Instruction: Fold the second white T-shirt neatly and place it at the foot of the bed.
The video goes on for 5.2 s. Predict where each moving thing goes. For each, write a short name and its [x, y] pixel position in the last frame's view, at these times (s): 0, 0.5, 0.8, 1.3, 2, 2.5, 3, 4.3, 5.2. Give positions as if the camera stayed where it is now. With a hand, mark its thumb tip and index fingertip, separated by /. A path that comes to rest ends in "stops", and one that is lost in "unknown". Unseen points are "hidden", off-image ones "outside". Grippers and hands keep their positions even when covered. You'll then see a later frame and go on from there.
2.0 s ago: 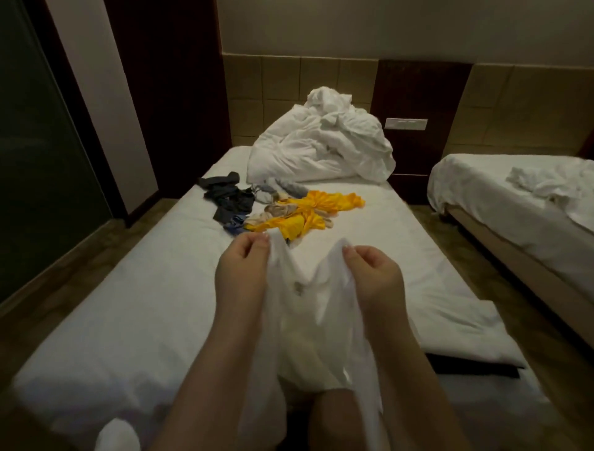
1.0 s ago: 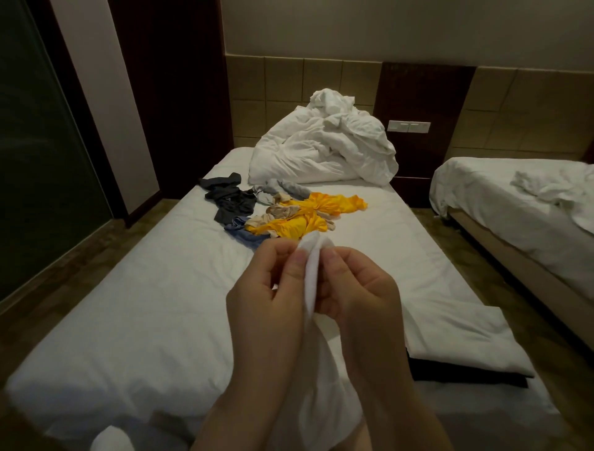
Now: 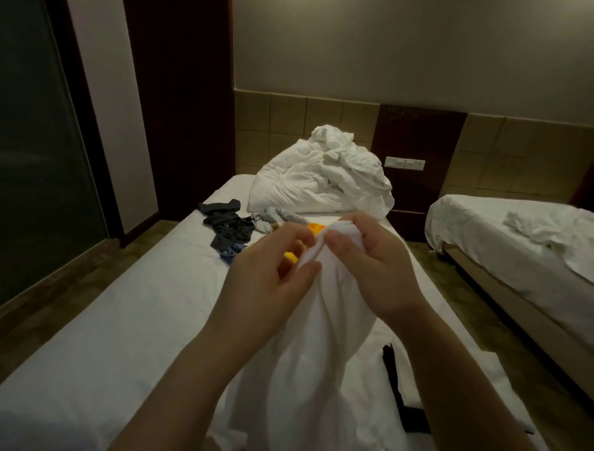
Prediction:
white T-shirt: [311, 349] [327, 335] [326, 342] [329, 343] [335, 348] [349, 353] [359, 365] [431, 231] [432, 196]
left hand: [324, 260]/[326, 251] [307, 255]/[312, 256] [328, 280]/[322, 260] [318, 281]/[317, 264] [313, 283]/[312, 265] [320, 302]/[342, 288] [371, 308]/[363, 306] [357, 165]/[352, 165] [334, 77]/[330, 81]
right hand: [329, 230]/[326, 236] [350, 193]/[351, 193] [357, 195]/[359, 194] [365, 200]/[365, 200] [367, 211]/[366, 213] [374, 214]/[371, 212] [369, 219]/[367, 218] [542, 13]/[535, 22] outside

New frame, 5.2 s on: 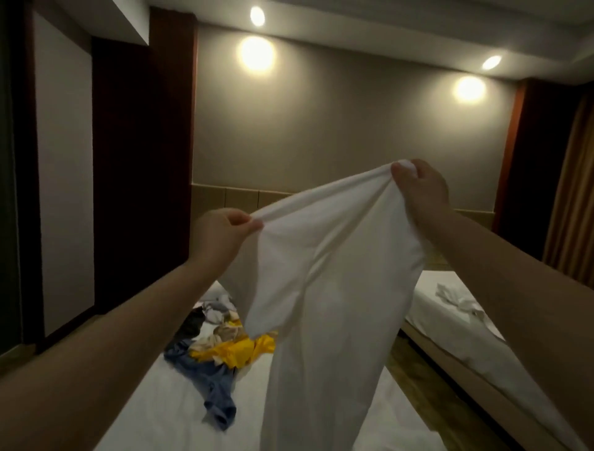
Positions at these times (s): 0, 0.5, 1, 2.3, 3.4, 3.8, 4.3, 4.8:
white T-shirt: [334, 298] [295, 309] [280, 329] [277, 378] outside outside outside outside
left hand: [259, 217]/[256, 219] [218, 215]/[215, 223] [213, 236]/[206, 241] [294, 284]/[292, 260] [234, 422]/[231, 420] [229, 409]/[239, 401] [230, 398]/[237, 388] [252, 374]/[258, 370]
right hand: [400, 159]/[396, 162] [366, 185]/[365, 188] [344, 198]/[341, 200] [271, 262]/[277, 268] outside/[216, 429] outside [271, 442]/[289, 442] [282, 375]/[293, 335]

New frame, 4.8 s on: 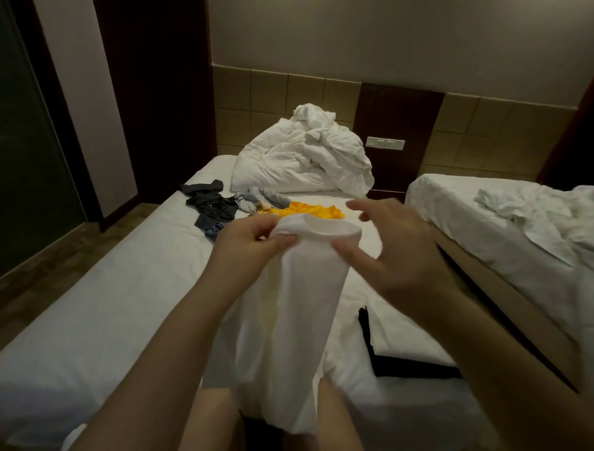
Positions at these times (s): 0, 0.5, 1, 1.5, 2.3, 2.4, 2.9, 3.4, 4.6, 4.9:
white T-shirt: [290, 321] [292, 307] [296, 243] [314, 205] [325, 200] [331, 197] [314, 186] [321, 128] [285, 419] [283, 408]
left hand: [296, 234]/[302, 230] [307, 219]/[301, 213] [287, 161]/[279, 142] [237, 122]/[238, 132] [218, 70]/[227, 83] [225, 61]/[237, 75] [272, 87]/[274, 95] [252, 104]/[256, 115] [186, 448]/[185, 430] [180, 442]/[185, 433]
right hand: [330, 233]/[342, 198] [304, 198]/[312, 205] [321, 102]/[320, 116] [384, 67]/[379, 91] [427, 5]/[419, 40] [436, 0]/[421, 38] [372, 54]/[370, 70] [365, 52]/[361, 67] outside outside

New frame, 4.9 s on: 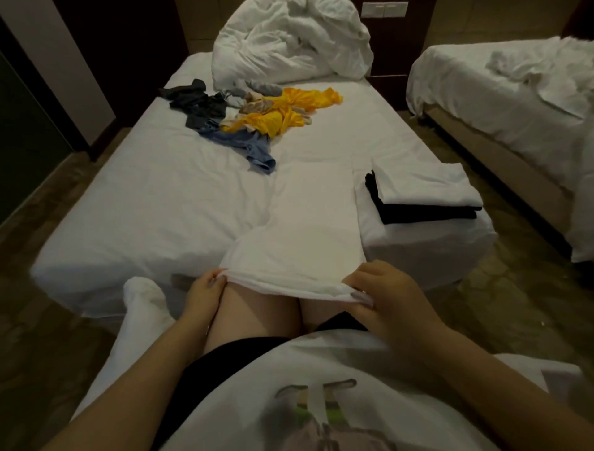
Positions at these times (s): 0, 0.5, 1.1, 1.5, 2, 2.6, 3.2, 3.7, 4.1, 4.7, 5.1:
white T-shirt: [306, 232] [304, 244] [303, 248] [307, 245] [309, 260] [295, 255] [309, 258] [315, 256] [316, 254] [313, 256] [311, 255]
left hand: [224, 276]/[225, 273] [208, 270]/[217, 264] [215, 248]/[233, 253] [225, 242]/[217, 201] [256, 260]/[248, 235] [243, 267]/[232, 242] [256, 285]/[270, 253] [249, 281]/[271, 259] [248, 281]/[269, 258] [256, 278]/[269, 262] [253, 284]/[267, 269]
right hand: [342, 305]/[343, 301] [318, 331]/[337, 327] [297, 279]/[293, 280] [252, 295]/[255, 266] [289, 239]/[290, 234] [254, 215]/[255, 200] [292, 230]/[278, 206] [285, 236]/[279, 209] [276, 230]/[276, 209] [287, 239]/[301, 211] [305, 242]/[312, 213]

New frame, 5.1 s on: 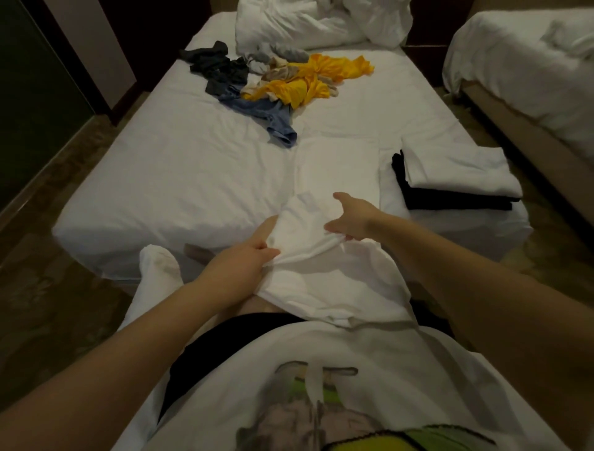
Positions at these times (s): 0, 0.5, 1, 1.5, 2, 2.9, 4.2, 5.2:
white T-shirt: [329, 237] [329, 236] [333, 223] [332, 226] [336, 202] [331, 204] [337, 185] [335, 195]
left hand: [267, 263]/[283, 248] [281, 309]/[289, 262] [280, 264]/[293, 257] [295, 250]/[289, 258] [285, 215]/[300, 220] [296, 141]/[306, 152] [299, 206]/[306, 185] [292, 186]/[293, 182]
right hand: [324, 223]/[334, 193] [369, 340]/[347, 286] [373, 274]/[378, 287] [373, 298]/[358, 268] [382, 226]/[388, 254] [365, 154]/[371, 155] [379, 222]/[372, 207] [391, 181]/[395, 174]

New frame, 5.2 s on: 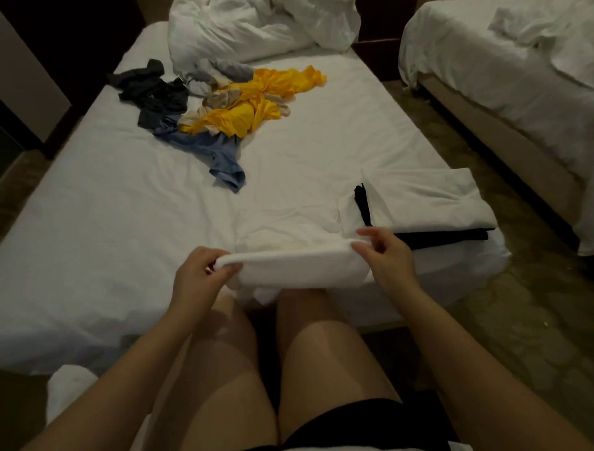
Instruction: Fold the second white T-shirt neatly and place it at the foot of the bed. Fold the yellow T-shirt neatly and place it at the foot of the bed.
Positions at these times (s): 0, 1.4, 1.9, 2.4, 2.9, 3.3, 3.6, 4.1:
white T-shirt: [292, 253] [301, 221] [426, 187] [413, 200] [402, 201] [431, 195] stops
left hand: [234, 264]/[234, 262] [265, 213]/[260, 186] [408, 186]/[404, 160] [394, 195]/[388, 172] [400, 192]/[389, 172] [326, 164]/[315, 181] [231, 155]/[225, 154] [205, 144]/[192, 131]
right hand: [352, 242]/[356, 233] [337, 211]/[340, 183] [477, 174]/[485, 143] [448, 191]/[459, 165] [416, 189]/[418, 172] [365, 157]/[360, 167] [284, 144]/[286, 148] [224, 133]/[230, 123]

